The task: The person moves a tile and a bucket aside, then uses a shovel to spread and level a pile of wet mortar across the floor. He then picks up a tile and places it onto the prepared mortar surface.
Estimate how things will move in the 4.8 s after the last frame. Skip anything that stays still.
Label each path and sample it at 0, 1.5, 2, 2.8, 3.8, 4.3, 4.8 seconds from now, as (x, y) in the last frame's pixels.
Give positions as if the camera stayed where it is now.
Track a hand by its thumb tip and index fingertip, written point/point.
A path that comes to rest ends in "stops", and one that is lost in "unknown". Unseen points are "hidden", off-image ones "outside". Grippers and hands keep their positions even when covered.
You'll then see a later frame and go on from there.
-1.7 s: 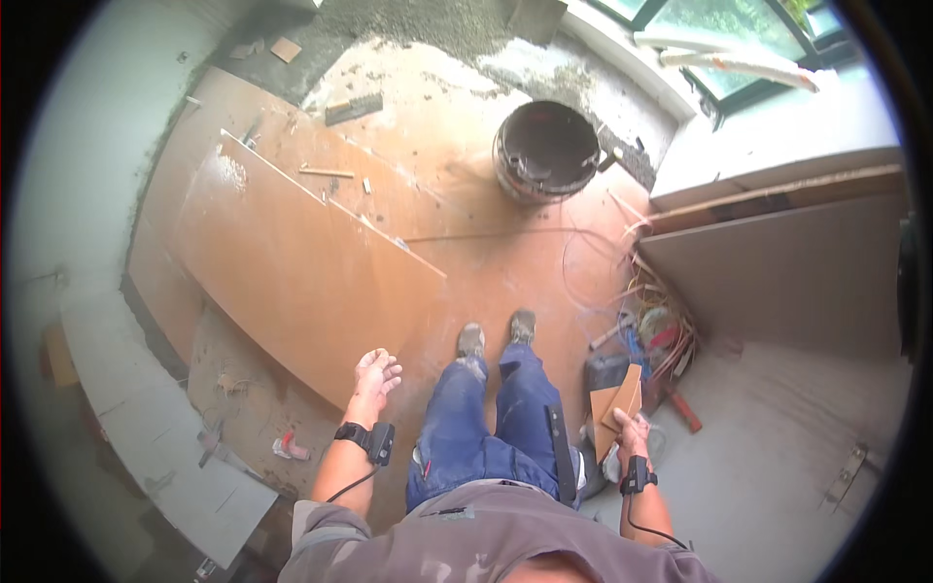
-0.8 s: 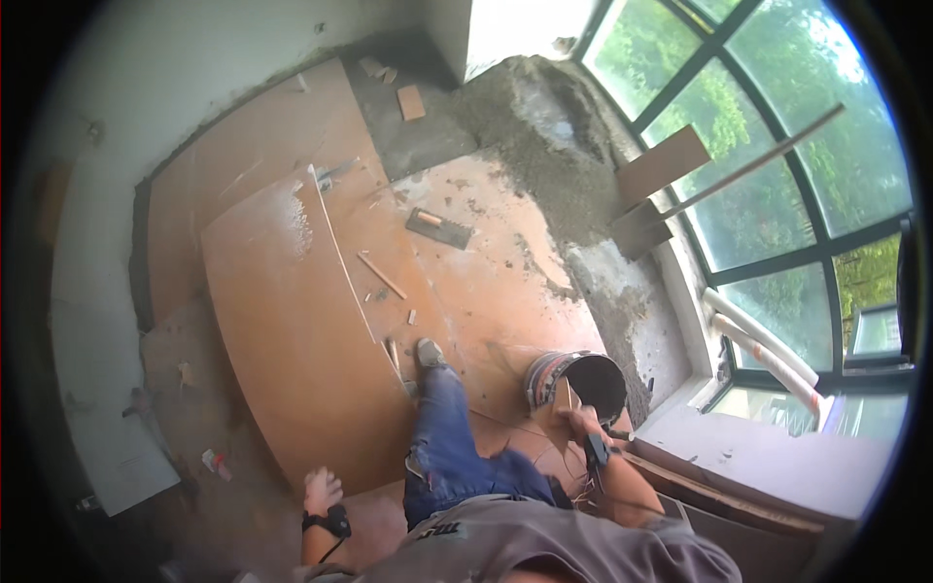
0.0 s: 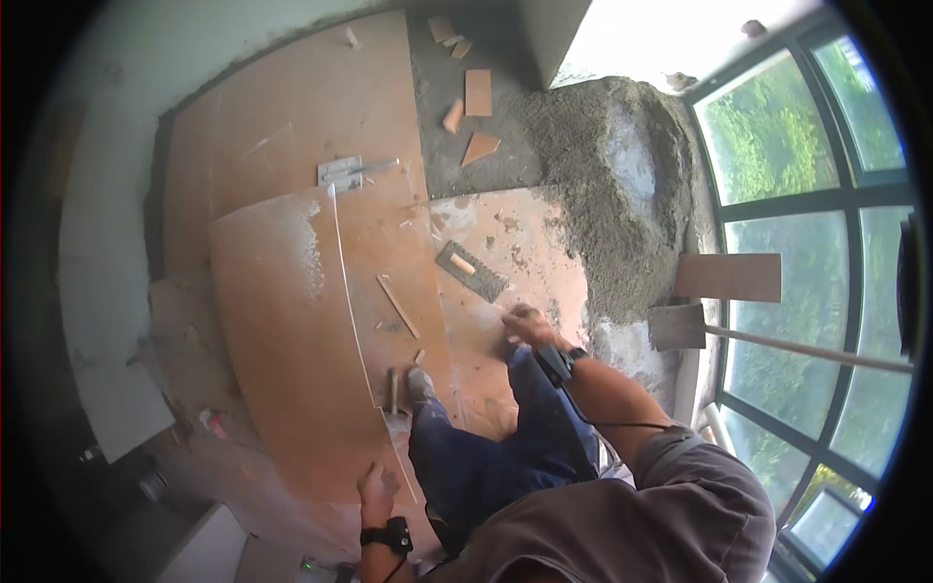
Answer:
thin pale stick: (398, 306) (397, 327) (462, 87) stops
wooden-handled shovel: (773, 344) (773, 344) (773, 344) (773, 344) (760, 335) (731, 363) (725, 367)
left hand: (378, 461)/(384, 467) (408, 323)/(407, 325) (459, 197)/(450, 191) (505, 254)/(498, 256) (590, 351)/(582, 352) (549, 429)/(537, 431) (461, 276)/(462, 281)
right hand: (508, 320)/(508, 327) (551, 348)/(552, 355) (588, 413)/(580, 418) (697, 418)/(687, 421) (756, 328)/(755, 324) (747, 383)/(746, 383) (742, 436)/(742, 437)

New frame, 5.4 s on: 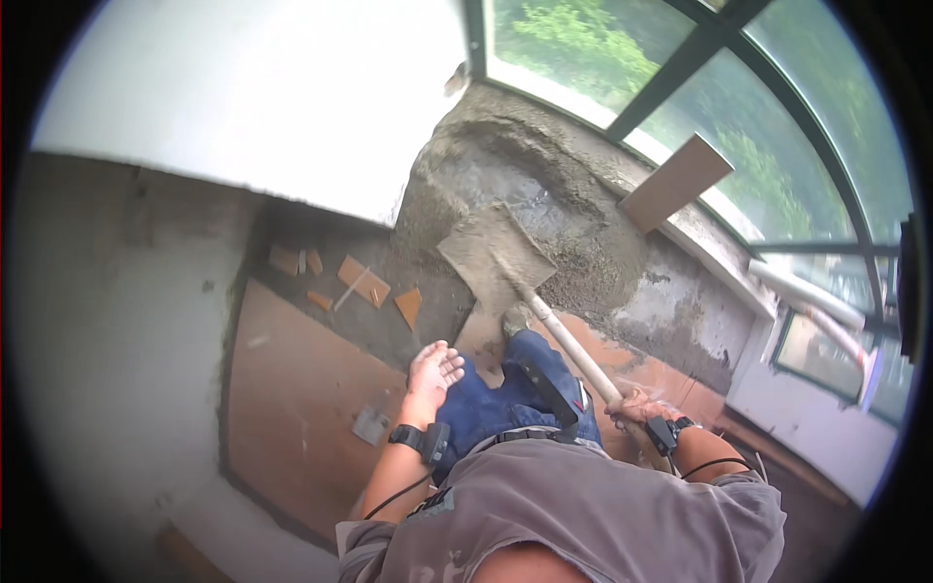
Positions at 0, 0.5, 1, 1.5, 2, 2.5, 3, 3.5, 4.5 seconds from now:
wooden-handled shovel: (557, 329) (436, 334) (391, 356) (345, 365) (341, 338) (351, 326) (364, 314) (377, 274) (385, 332)
left hand: (443, 346)/(444, 345) (437, 332)/(445, 348) (399, 365)/(398, 364) (352, 375)/(350, 373) (338, 352)/(337, 350) (352, 339)/(351, 338) (371, 320)/(371, 318) (403, 259)/(400, 253) (386, 343)/(386, 341)
right hand: (607, 406)/(611, 408) (399, 441)/(405, 437) (309, 457)/(322, 460) (241, 525)/(248, 530) (227, 476)/(229, 485) (227, 460)/(231, 467) (245, 460)/(250, 468) (277, 420)/(285, 425) (252, 469)/(257, 478)

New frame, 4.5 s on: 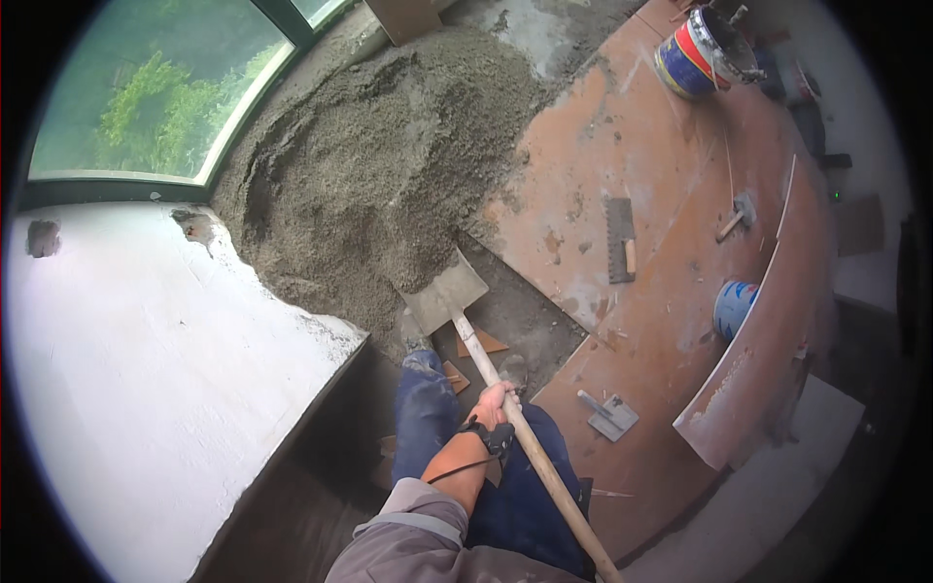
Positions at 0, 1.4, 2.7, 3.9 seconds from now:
wooden-handled shovel: (499, 391) (505, 427) (374, 372) (497, 430)
left hand: (515, 386)/(512, 387) (530, 437)/(526, 438) (370, 329)/(352, 333) (526, 445)/(522, 447)
right hand: outside outside (584, 544)/(592, 532) outside

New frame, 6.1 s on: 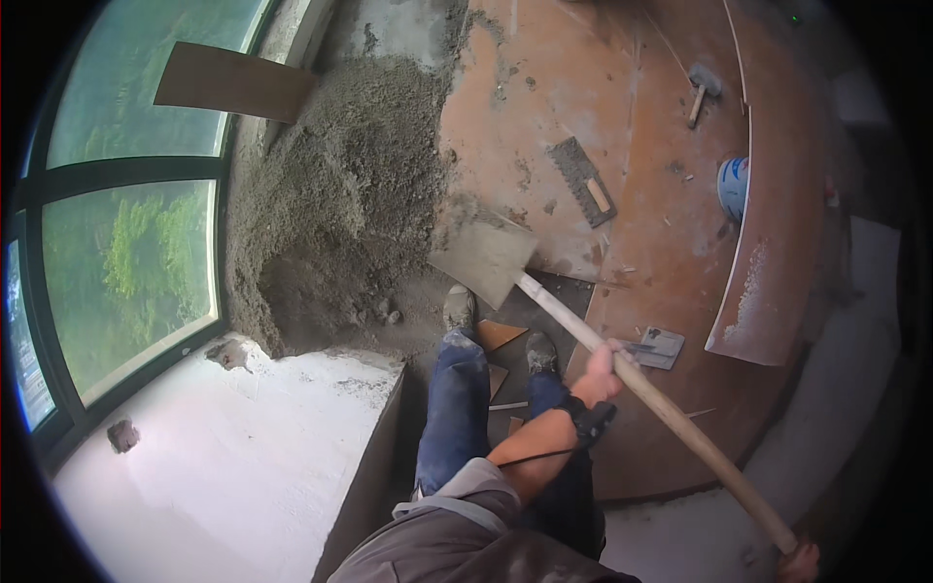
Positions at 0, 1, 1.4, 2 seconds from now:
wooden-handled shovel: (606, 351) (403, 417) (556, 410) (529, 370)
left hand: (619, 340)/(617, 346) (388, 386)/(385, 388) (559, 396)/(556, 402) (520, 345)/(516, 351)

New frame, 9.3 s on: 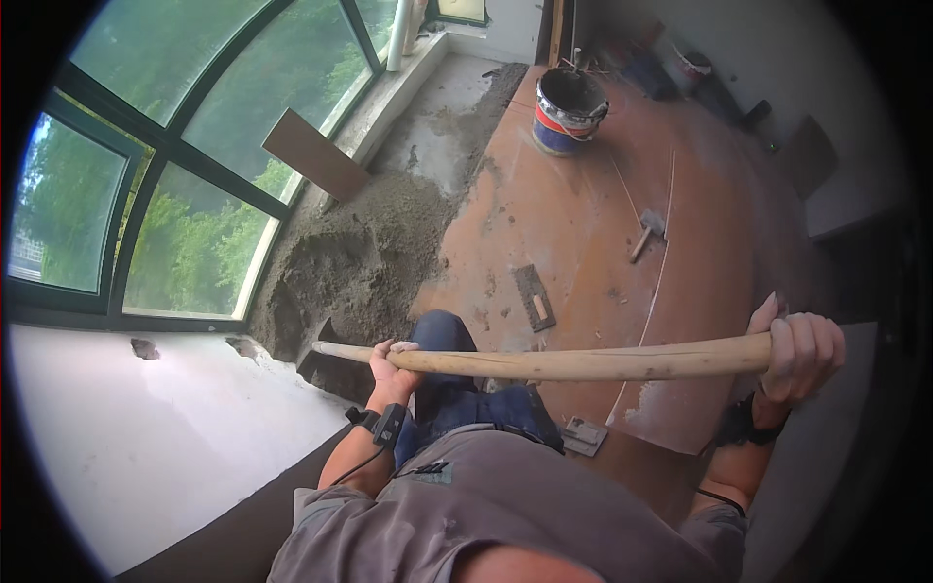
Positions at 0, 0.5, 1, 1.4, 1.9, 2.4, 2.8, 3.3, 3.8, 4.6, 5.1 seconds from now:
wooden-handled shovel: (445, 361) (430, 224) (402, 166) (416, 188) (467, 139) (429, 139) (423, 147) (410, 180) (416, 153) (431, 105) (408, 151)
left hand: (389, 340)/(390, 351) (398, 274)/(399, 281) (397, 211)/(400, 213) (423, 164)/(428, 164) (465, 117)/(468, 117) (439, 128)/(442, 129) (424, 136)/(427, 137) (409, 186)/(412, 188) (405, 147)/(408, 149) (440, 92)/(442, 92) (408, 149)/(411, 150)
right hand: (781, 297)/(784, 317) (650, 112)/(648, 103) (597, 9)/(596, 3) (599, 34)/(597, 29) outside outside outside (505, 6)/(502, 6) outside outside outside

